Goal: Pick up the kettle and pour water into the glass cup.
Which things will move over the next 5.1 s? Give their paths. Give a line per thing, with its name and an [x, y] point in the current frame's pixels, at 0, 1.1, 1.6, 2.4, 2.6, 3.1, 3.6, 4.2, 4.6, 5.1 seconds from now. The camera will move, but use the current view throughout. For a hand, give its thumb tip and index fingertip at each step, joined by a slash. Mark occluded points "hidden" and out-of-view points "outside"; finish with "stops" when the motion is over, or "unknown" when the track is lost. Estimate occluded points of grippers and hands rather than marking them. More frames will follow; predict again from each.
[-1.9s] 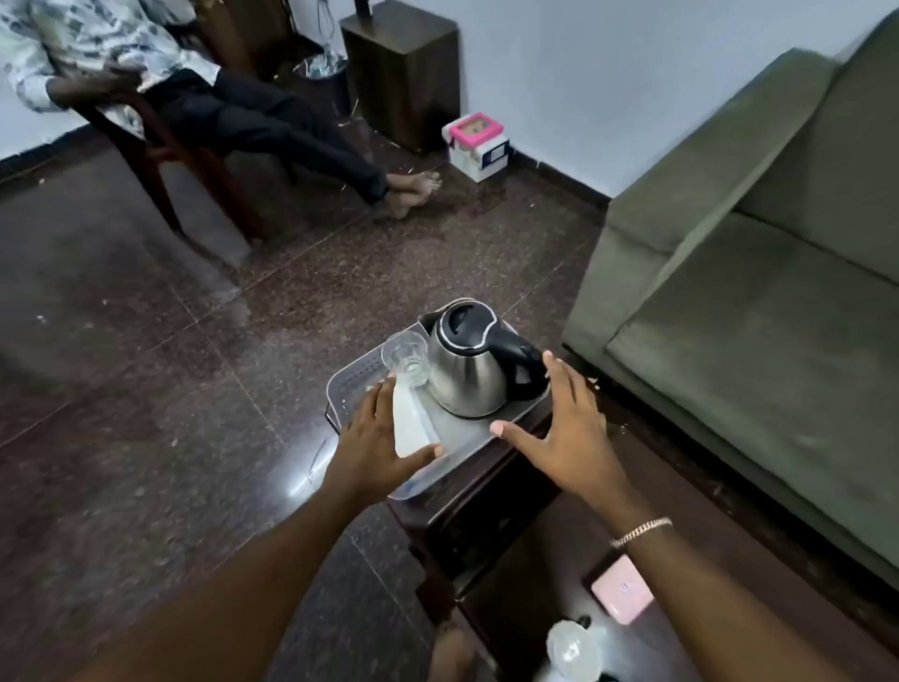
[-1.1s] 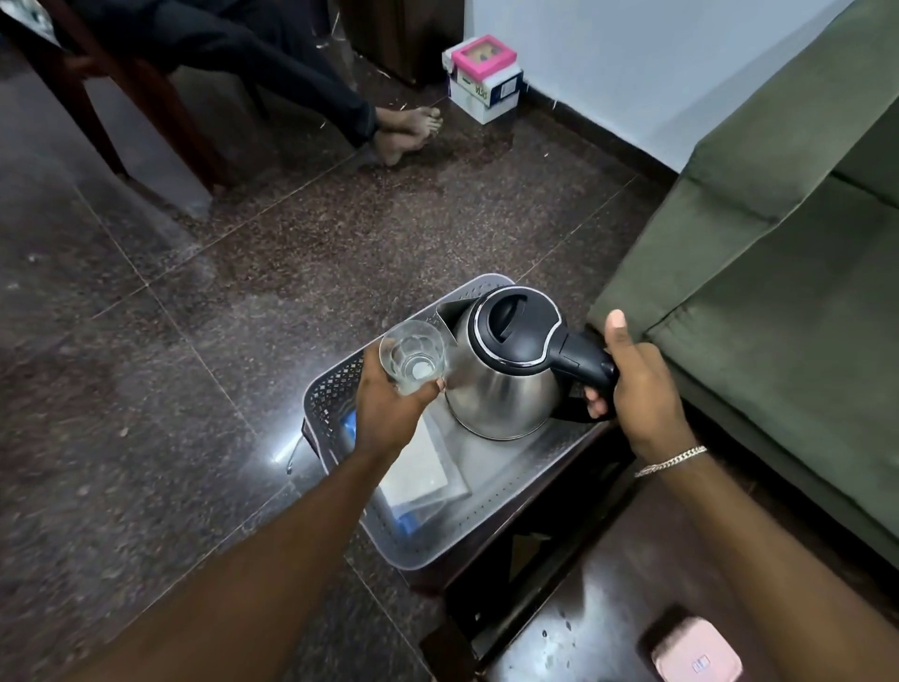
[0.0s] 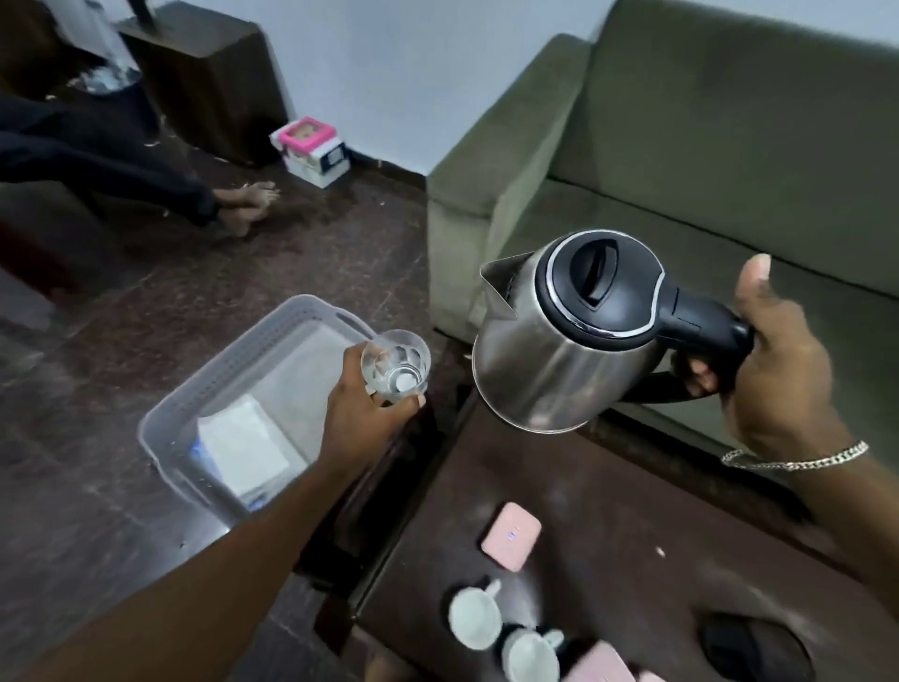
steel electric kettle: [579, 330] outside outside outside outside outside outside outside outside outside
clear drinking glass: [396, 367] [677, 588] [653, 588] [651, 585] [650, 585] [648, 583] [644, 581] [642, 580] stops
left hand: [425, 397]/[385, 350] [683, 636]/[679, 566] [660, 635]/[655, 567] [669, 637]/[654, 565] [672, 638]/[653, 564] [669, 637]/[651, 564] stops
right hand: [749, 254]/[689, 360] outside outside outside outside outside outside outside outside outside

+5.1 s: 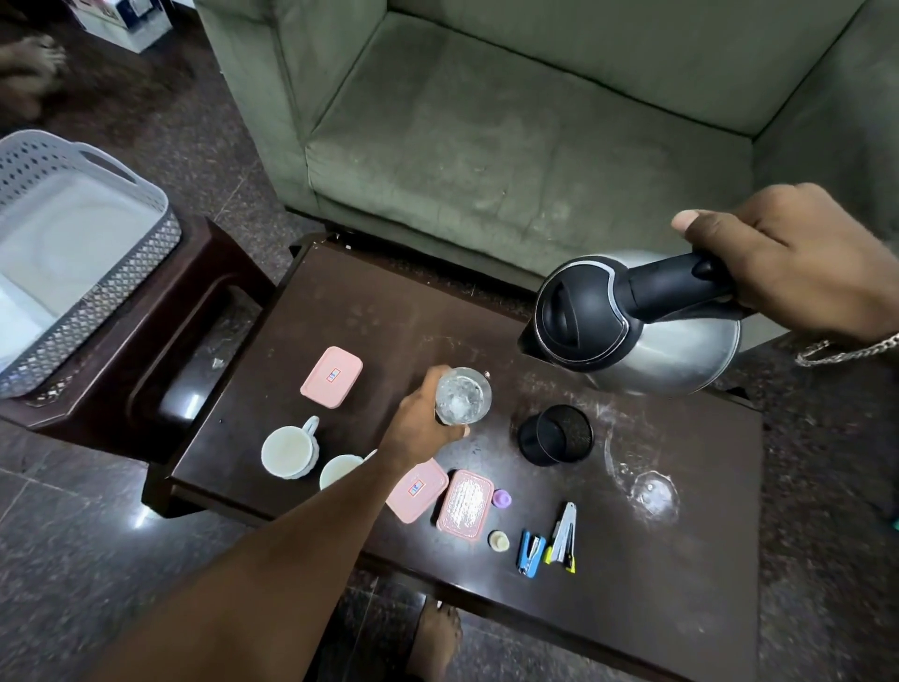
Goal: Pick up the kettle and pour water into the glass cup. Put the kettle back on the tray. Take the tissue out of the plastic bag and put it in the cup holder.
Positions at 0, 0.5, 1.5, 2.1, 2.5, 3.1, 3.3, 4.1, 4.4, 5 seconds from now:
steel electric kettle: [635, 321] [540, 266] [46, 147] [85, 205] [82, 217] stops
clear zip bag with blue seal: [20, 321] [20, 321] [20, 321] [20, 321] [20, 321] outside outside [104, 260] [216, 229] [388, 264]
white tissue: hidden outside outside outside outside outside outside [114, 220] [263, 204] [360, 297]
left hand: [466, 432]/[453, 374] [457, 372]/[411, 275] outside outside outside outside outside outside/[40, 232] [40, 170]/[60, 133] [397, 207]/[366, 219]
right hand: [678, 209]/[753, 279] [658, 116]/[649, 208] outside/[17, 83] [57, 99]/[59, 152] outside outside outside [92, 218]/[89, 187] [291, 227]/[287, 192] [391, 244]/[406, 208]

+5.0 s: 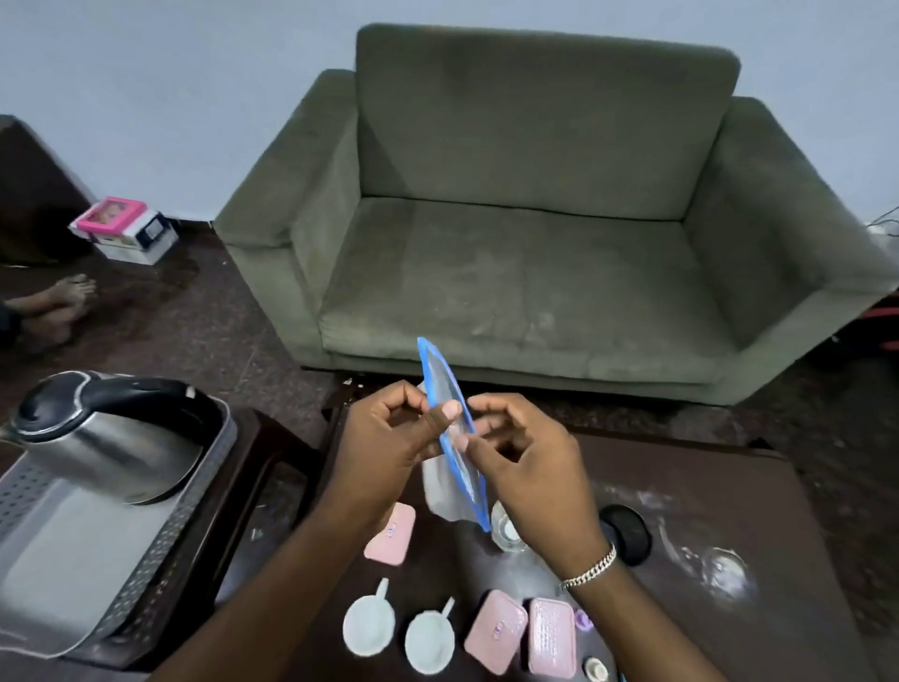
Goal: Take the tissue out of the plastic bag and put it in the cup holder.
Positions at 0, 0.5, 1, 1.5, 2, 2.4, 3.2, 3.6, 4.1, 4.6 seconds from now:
clear zip bag with blue seal: [449, 443] [545, 441] [588, 433] [525, 495] [556, 510] [610, 482] [561, 502] [550, 503] [542, 518] [538, 532]
white tissue: [444, 485] [527, 432] [562, 418] [521, 465] [556, 473] [561, 442] [658, 464] [718, 499] [659, 529] [634, 530]
left hand: [457, 409]/[434, 421] [480, 431]/[522, 379] [572, 522]/[643, 456] [497, 470]/[514, 409] [533, 481]/[549, 428] [570, 519]/[608, 462] [525, 466]/[545, 409] [513, 483]/[529, 427] [504, 498]/[518, 444] [507, 511]/[512, 461]
right hand: [459, 438]/[465, 410] [581, 422]/[582, 427] [550, 456]/[507, 443] [533, 477]/[512, 459] [567, 485]/[540, 473] [568, 478]/[563, 480] [685, 464]/[678, 393] [765, 495]/[752, 484] [706, 533]/[687, 533] [644, 520]/[667, 489]

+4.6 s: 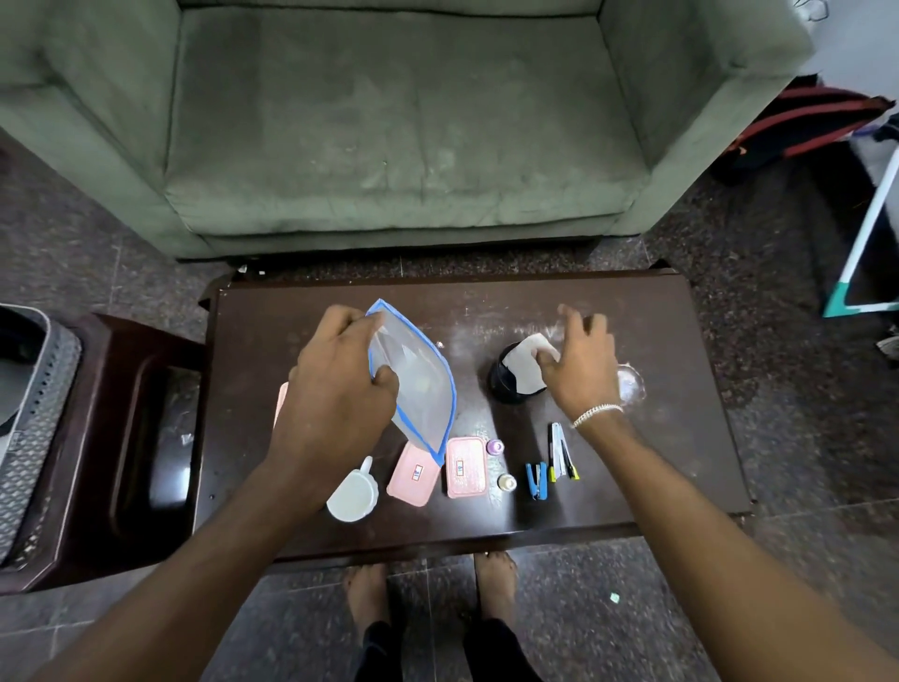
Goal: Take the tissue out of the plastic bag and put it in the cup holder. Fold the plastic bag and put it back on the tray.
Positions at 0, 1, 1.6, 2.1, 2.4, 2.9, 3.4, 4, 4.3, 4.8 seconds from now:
clear zip bag with blue seal: [414, 382] [357, 216] [414, 267] [425, 319] [419, 319] [272, 355] [10, 459] outside outside outside
left hand: [377, 368]/[380, 316] [293, 249]/[180, 136] [344, 284]/[314, 197] [325, 241]/[298, 252] [381, 320]/[373, 286] [234, 391]/[211, 295] outside outside outside outside
right hand: [538, 352]/[561, 319] [528, 85]/outside [488, 265]/[491, 192] [516, 242]/[519, 275] [499, 231]/[488, 199] [320, 367]/[302, 285] [94, 468]/[80, 433] outside outside outside

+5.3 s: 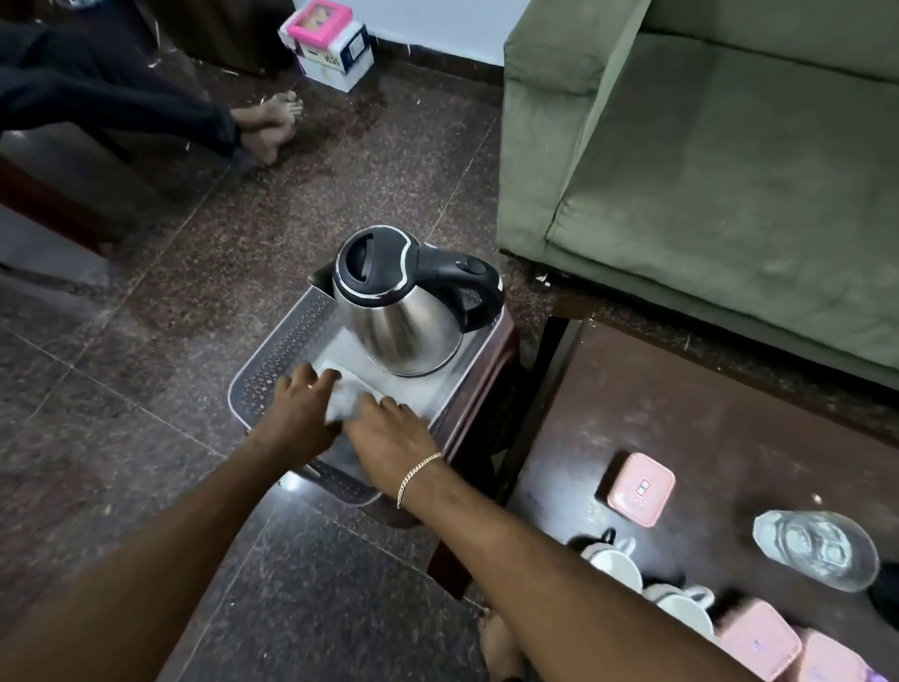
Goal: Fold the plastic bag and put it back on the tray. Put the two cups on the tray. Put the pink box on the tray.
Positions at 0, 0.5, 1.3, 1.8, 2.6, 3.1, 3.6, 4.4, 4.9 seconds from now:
clear zip bag with blue seal: [344, 399] [349, 435] stops
small white cup: [612, 567] [612, 567] [613, 578] [420, 500] [327, 339] [338, 324] [330, 328] stops
small white cup: [683, 613] [683, 613] [667, 619] [545, 535] [401, 396] [406, 396] [413, 395] stops
small pink lidded box: [641, 489] [641, 489] [641, 489] [641, 489] [641, 489] [641, 489] [641, 489] [646, 492] [638, 509]
small pink lidded box: [759, 637] [759, 637] [759, 637] [759, 637] [759, 637] [759, 637] [759, 637] [749, 638] [742, 616]
left hand: [337, 429]/[331, 375] [517, 518]/[500, 476] [619, 610]/[614, 544] [444, 547]/[410, 465] [329, 369]/[312, 315] [330, 357]/[330, 300] [337, 392]/[332, 355] [620, 527]/[653, 443] [613, 540]/[645, 463]
right hand: [365, 429]/[356, 421] [599, 589]/[595, 560] [669, 654]/[666, 587] [541, 570]/[548, 499] [398, 424]/[409, 380] [399, 424]/[416, 380] [435, 455]/[453, 408] [721, 677]/[782, 616] [721, 655]/[772, 584]

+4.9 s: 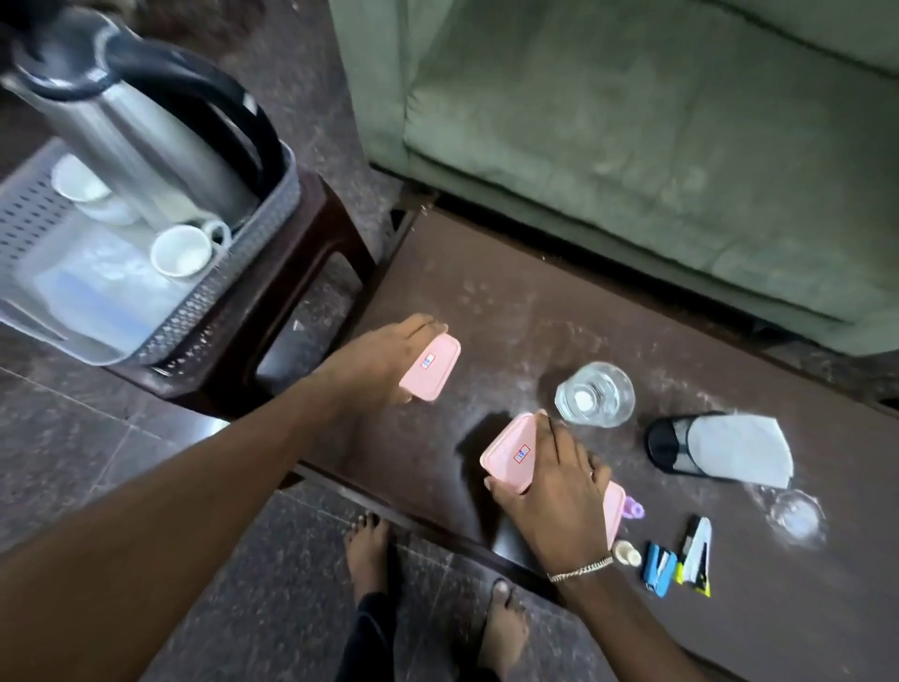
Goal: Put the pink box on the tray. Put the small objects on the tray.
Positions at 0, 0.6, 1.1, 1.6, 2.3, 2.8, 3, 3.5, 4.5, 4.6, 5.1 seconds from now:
small pink lidded box: [430, 366] [12, 261] [68, 280] [92, 292] [68, 287] stops
small pink lidded box: [514, 453] [140, 295] [113, 311] [137, 314] [151, 305] stops
small pink lidded box: [612, 512] [612, 512] [612, 512] [612, 512] [612, 512] [612, 512] [595, 507] [587, 505] [12, 253] outside [16, 248]
tiny cream-capped bottle: [627, 553] [627, 553] [627, 553] [627, 553] [627, 553] [627, 553] [627, 553] [630, 550] [155, 296] [111, 286] [91, 311]
left hand: [407, 399]/[441, 323] outside/[13, 201] [26, 310]/[84, 237] [44, 323]/[110, 256] [187, 312]/[164, 242] [546, 503]/[555, 434] [577, 549]/[601, 463] [574, 541]/[605, 468] outside/[11, 195] outside outside/[42, 208]
right hand: [489, 486]/[542, 422] [70, 341]/[147, 234] [58, 339]/[109, 283] [108, 342]/[135, 314] [333, 374]/[340, 359] [661, 528]/[665, 505] [699, 568]/[698, 536] [619, 568]/[628, 544] [159, 313]/[164, 296] [110, 297]/[126, 283] [94, 319]/[118, 319]

